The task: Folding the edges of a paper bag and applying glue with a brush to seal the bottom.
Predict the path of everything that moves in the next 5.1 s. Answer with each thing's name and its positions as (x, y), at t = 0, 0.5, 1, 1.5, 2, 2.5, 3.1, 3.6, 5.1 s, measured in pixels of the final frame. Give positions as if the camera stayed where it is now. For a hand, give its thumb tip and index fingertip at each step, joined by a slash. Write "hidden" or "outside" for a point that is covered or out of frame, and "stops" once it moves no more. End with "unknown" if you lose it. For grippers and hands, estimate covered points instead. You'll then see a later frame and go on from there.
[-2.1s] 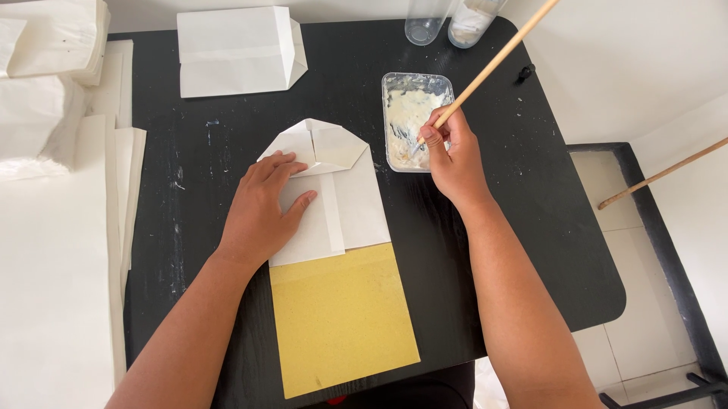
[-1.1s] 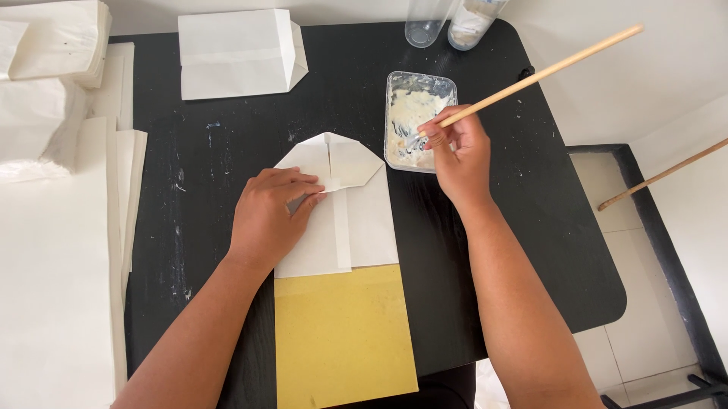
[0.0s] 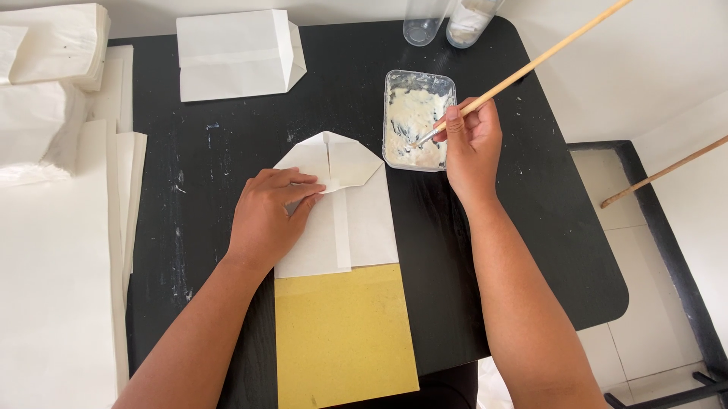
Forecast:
long wooden glue brush: (523, 72) (464, 102) (420, 133) (422, 126) (413, 148) (414, 118) (416, 142) (425, 125) (448, 108)
left hand: (314, 195)/(320, 188) (322, 198)/(323, 197) (341, 210)/(293, 156) (342, 211)/(292, 155) (342, 211)/(293, 156) (343, 212)/(294, 155) (345, 215)/(294, 155) (346, 215)/(294, 155) (344, 217)/(312, 168)
right hand: (453, 105)/(455, 110) (381, 145)/(387, 146) (342, 171)/(349, 167) (343, 176)/(350, 172) (336, 178)/(342, 175) (345, 177)/(350, 176) (338, 174)/(341, 174) (344, 172)/(347, 171) (372, 151)/(374, 143)

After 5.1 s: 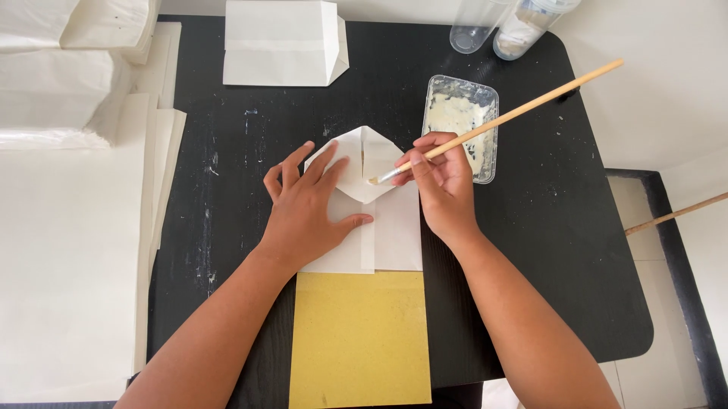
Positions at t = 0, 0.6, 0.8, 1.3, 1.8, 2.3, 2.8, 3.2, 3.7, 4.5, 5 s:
long wooden glue brush: (498, 122) (474, 122) (490, 117) (476, 117) (477, 142) (479, 139) (475, 137) (478, 137) (492, 131) (504, 166) (470, 151)
left hand: (373, 220)/(346, 166) (364, 227)/(364, 201) (364, 227)/(363, 201) (363, 226)/(363, 199) (362, 226)/(363, 200) (362, 228)/(362, 200) (362, 228)/(362, 201) (360, 228)/(361, 201) (358, 226)/(361, 201) (349, 225)/(360, 201) (352, 224)/(361, 199)
right hand: (413, 157)/(415, 149) (402, 176)/(401, 167) (412, 167)/(414, 163) (406, 161)/(414, 163) (397, 185)/(403, 180) (402, 186)/(409, 180) (399, 187)/(407, 180) (398, 184)/(403, 176) (402, 180)/(408, 171) (509, 119)/(502, 95) (490, 137)/(473, 109)

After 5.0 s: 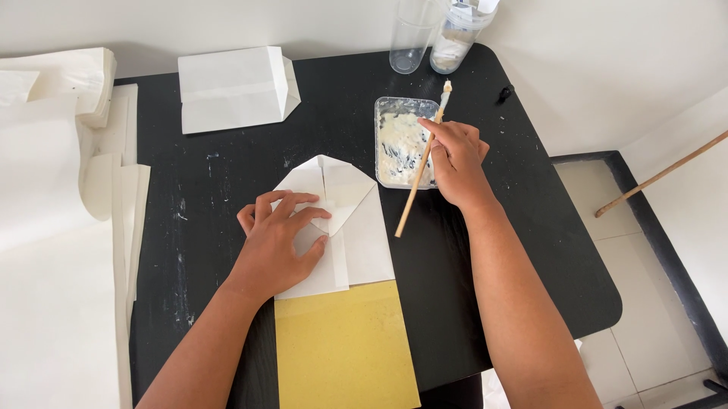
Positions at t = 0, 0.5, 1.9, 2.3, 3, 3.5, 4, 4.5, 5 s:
long wooden glue brush: (423, 159) (427, 165) (438, 161) stops
left hand: (322, 244)/(328, 219) (322, 241)/(327, 219) (310, 225)/(316, 209) (312, 204)/(311, 197) (316, 217)/(312, 205) (330, 224)/(322, 194) (347, 240)/(334, 204) (358, 251)/(345, 206) (356, 248)/(342, 199)
right hand: (438, 144)/(419, 121) (414, 144)/(419, 127) (353, 223)/(335, 205) (340, 203)/(333, 187) (349, 221)/(340, 205) (342, 211)/(335, 197) (351, 208)/(350, 204) stops

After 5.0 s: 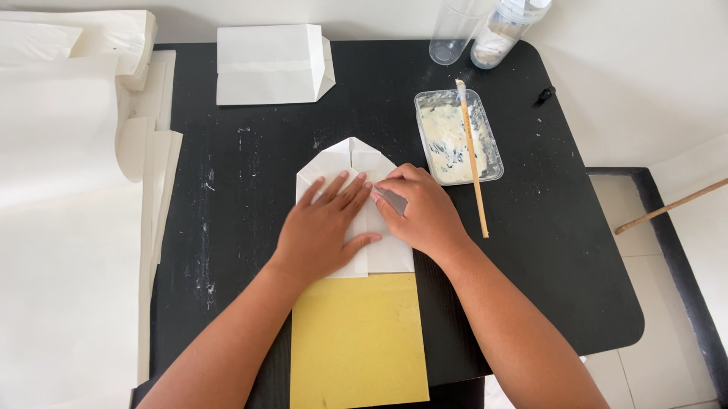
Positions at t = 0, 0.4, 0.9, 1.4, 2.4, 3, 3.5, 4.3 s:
long wooden glue brush: (472, 157) (472, 157) (472, 157) (472, 157) (472, 157) (472, 157) (493, 148) (506, 155)
left hand: (379, 236)/(369, 186) (382, 246)/(372, 193) (385, 245)/(365, 186) (386, 246)/(365, 187) (380, 237)/(353, 189) (369, 222)/(349, 176) (352, 207)/(336, 171) (351, 209)/(336, 176)
right hand: (377, 197)/(378, 189) (376, 199)/(377, 190) (377, 201)/(378, 189) (377, 201)/(376, 190) (378, 203)/(373, 191) (452, 149)/(457, 139) (491, 145)/(472, 126) (476, 133)/(469, 139)

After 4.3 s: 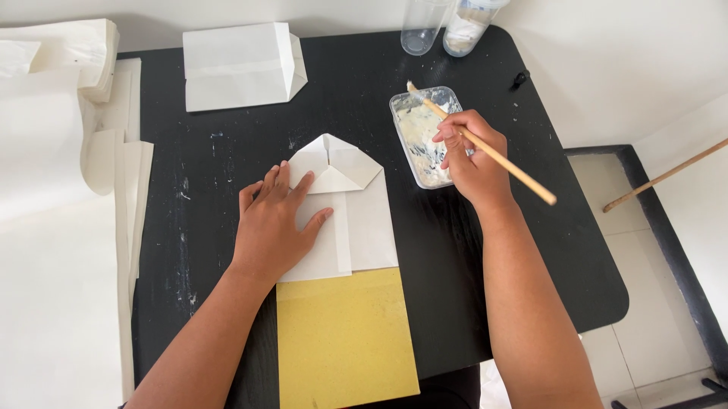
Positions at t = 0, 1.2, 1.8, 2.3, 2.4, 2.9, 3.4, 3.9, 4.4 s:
long wooden glue brush: (480, 143) (540, 92) (542, 86) (548, 71) (549, 83) (538, 81) (509, 114) (512, 107) (515, 96)
white paper bag with yellow card insert: (337, 245) (345, 252) (343, 250) (344, 251) (344, 252) (347, 257) stops
left hand: (329, 209)/(313, 176) (348, 221)/(330, 175) (346, 221)/(334, 178) (326, 203)/(319, 180) (325, 204)/(318, 180) (349, 222)/(339, 182) stops
right hand: (448, 123)/(442, 129) (467, 109)/(481, 103) (460, 116)/(473, 110) (457, 114)/(472, 109) (455, 115)/(471, 109) (454, 124)/(460, 113) (439, 124)/(444, 119) stops

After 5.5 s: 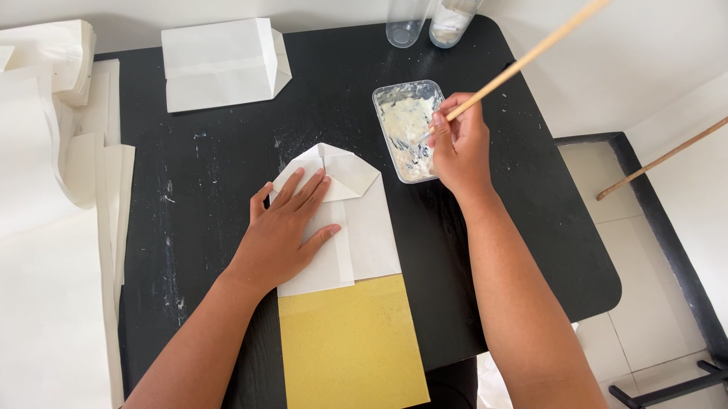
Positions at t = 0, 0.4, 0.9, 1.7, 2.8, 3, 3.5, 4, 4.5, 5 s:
long wooden glue brush: (510, 72) (500, 82) (509, 71) (525, 73) (501, 76) (523, 71) (513, 91) (509, 92) (501, 78) (511, 82)
white paper bag with yellow card insert: (338, 254) (338, 254) (338, 255) (337, 255) (338, 255) (338, 254) (340, 263) (343, 267) stops
left hand: (340, 226)/(330, 181) (340, 226)/(330, 181) (340, 226)/(330, 182) (339, 226)/(330, 182) (340, 226)/(330, 182) (332, 212)/(324, 182) (322, 197)/(318, 165) (331, 209)/(325, 178) (335, 217)/(331, 189) (334, 209)/(322, 177)
right hand: (437, 114)/(442, 110) (430, 116)/(435, 118) (438, 109)/(450, 108) (440, 109)/(446, 110) (442, 112)/(447, 113) (450, 104)/(459, 104) (427, 118)/(436, 114) (426, 122)/(429, 114) (430, 124)/(432, 114) (432, 118)/(436, 109)

